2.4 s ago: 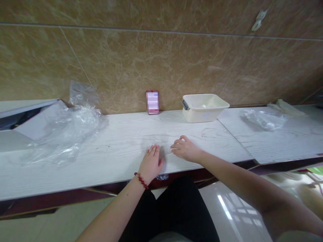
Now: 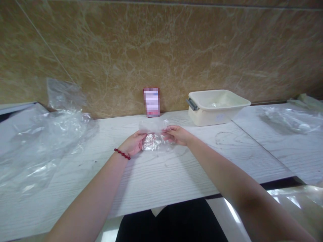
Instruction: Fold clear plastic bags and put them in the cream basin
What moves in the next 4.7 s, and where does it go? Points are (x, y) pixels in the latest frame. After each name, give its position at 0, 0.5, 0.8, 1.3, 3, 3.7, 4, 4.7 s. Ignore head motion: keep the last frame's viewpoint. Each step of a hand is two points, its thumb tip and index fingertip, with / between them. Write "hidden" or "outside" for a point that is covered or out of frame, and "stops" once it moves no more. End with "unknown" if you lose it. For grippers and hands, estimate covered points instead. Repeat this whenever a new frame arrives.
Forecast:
clear plastic bag: (156, 138) (157, 136) (158, 136) (154, 128) (162, 133) (161, 135) (164, 140) (161, 132)
left hand: (148, 135)/(150, 131) (148, 133)/(150, 131) (149, 135)/(151, 130) (145, 132)/(144, 125) unknown
right hand: (165, 131)/(163, 131) (169, 132)/(168, 132) (167, 130)/(166, 127) (162, 133)/(166, 128) (170, 122)/(169, 126) (171, 120)/(170, 125) (170, 120)/(167, 126) (168, 127)/(168, 129)

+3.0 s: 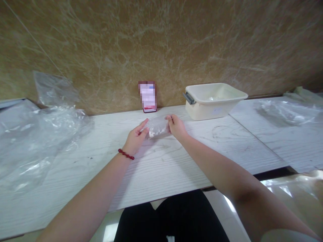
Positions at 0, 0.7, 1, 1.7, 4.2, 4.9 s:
clear plastic bag: (158, 128) (157, 130) (160, 135) (157, 127) (204, 102) (206, 101)
right hand: (167, 116)/(165, 121) (167, 114)/(166, 120) (166, 114)/(163, 121) (164, 121)/(164, 123) (206, 105)/(200, 101) unknown

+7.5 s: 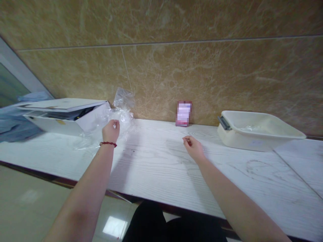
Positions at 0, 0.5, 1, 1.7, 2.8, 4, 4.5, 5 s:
clear plastic bag: (116, 128) (128, 128) (135, 118) (184, 139) (183, 146) (180, 149) (176, 147) (179, 149)
left hand: (118, 123)/(118, 122) (136, 117)/(135, 117) (152, 104)/(152, 104) (179, 117)/(177, 119) (171, 157)/(172, 157) (182, 149)/(181, 140) (156, 134)/(157, 130) (160, 142)/(157, 141)
right hand: (185, 140)/(183, 140) (186, 141)/(184, 140) (185, 140)/(185, 137) (197, 123)/(196, 123) (192, 165)/(189, 164) (185, 144)/(186, 137) (187, 138)/(189, 130) (175, 152)/(174, 151)

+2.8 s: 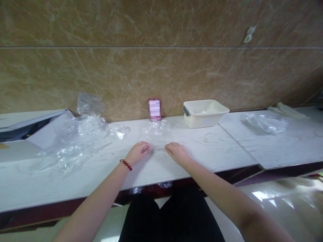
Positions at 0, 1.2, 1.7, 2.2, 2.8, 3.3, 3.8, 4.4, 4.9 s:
left hand: (149, 148)/(151, 147) (159, 139)/(157, 132) (133, 132)/(134, 129) (139, 139)/(136, 139) (140, 136)/(140, 137) (144, 134)/(138, 131) (146, 140)/(142, 131) (149, 140)/(147, 132) (146, 138)/(146, 136)
right hand: (167, 149)/(165, 149) (160, 135)/(161, 129) (161, 129)/(162, 123) (153, 143)/(152, 143) (153, 144)/(152, 144) (153, 140)/(153, 140) (154, 140)/(153, 134) (153, 139)/(148, 134) (157, 139)/(154, 139)

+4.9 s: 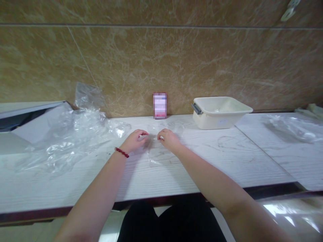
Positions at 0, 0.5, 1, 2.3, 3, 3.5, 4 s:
left hand: (148, 138)/(148, 135) (153, 151)/(150, 143) (148, 142)/(150, 139) (152, 147)/(153, 139) (152, 149)/(153, 139) (150, 152)/(151, 139) (149, 151)/(151, 136)
right hand: (161, 139)/(158, 140) (161, 140)/(157, 140) (164, 140)/(160, 143) (166, 139)/(162, 142) (161, 145)/(160, 139) (164, 144)/(163, 139) (178, 129)/(177, 127)

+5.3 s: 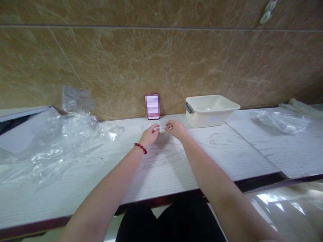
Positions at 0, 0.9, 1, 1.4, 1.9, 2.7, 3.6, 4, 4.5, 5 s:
left hand: (159, 129)/(160, 127) (161, 133)/(161, 131) (161, 134)/(161, 131) (162, 133)/(163, 133) (163, 134)/(163, 132) (156, 134)/(156, 133) (152, 135)/(153, 131) (144, 169)/(148, 162) (146, 163)/(147, 164) (144, 150)/(145, 150)
right hand: (166, 129)/(166, 127) (170, 136)/(167, 132) (170, 135)/(168, 132) (172, 129)/(167, 130) (171, 134)/(169, 133) (172, 138)/(168, 133) (173, 138)/(169, 133) (173, 139)/(169, 133) (173, 137)/(169, 132) (181, 162)/(169, 137)

